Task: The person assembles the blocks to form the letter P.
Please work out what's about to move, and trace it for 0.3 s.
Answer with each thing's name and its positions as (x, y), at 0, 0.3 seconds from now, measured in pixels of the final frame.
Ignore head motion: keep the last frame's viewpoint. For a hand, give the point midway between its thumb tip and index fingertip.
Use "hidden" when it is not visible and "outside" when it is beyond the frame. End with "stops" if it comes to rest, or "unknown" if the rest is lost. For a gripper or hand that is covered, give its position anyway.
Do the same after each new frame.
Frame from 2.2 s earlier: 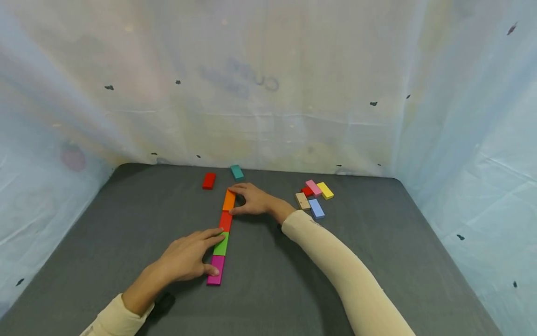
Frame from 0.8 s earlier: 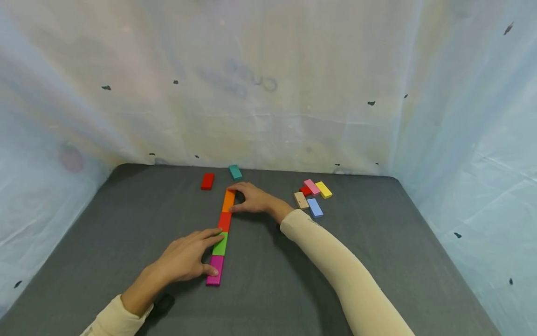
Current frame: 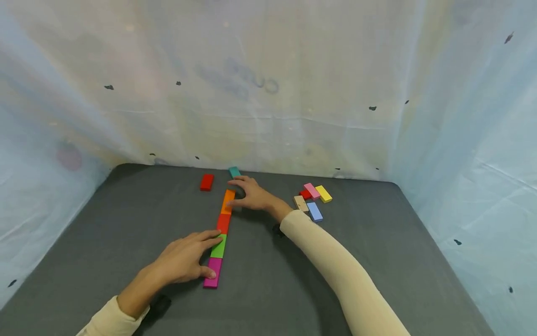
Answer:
right hand: (223, 194) (215, 182)

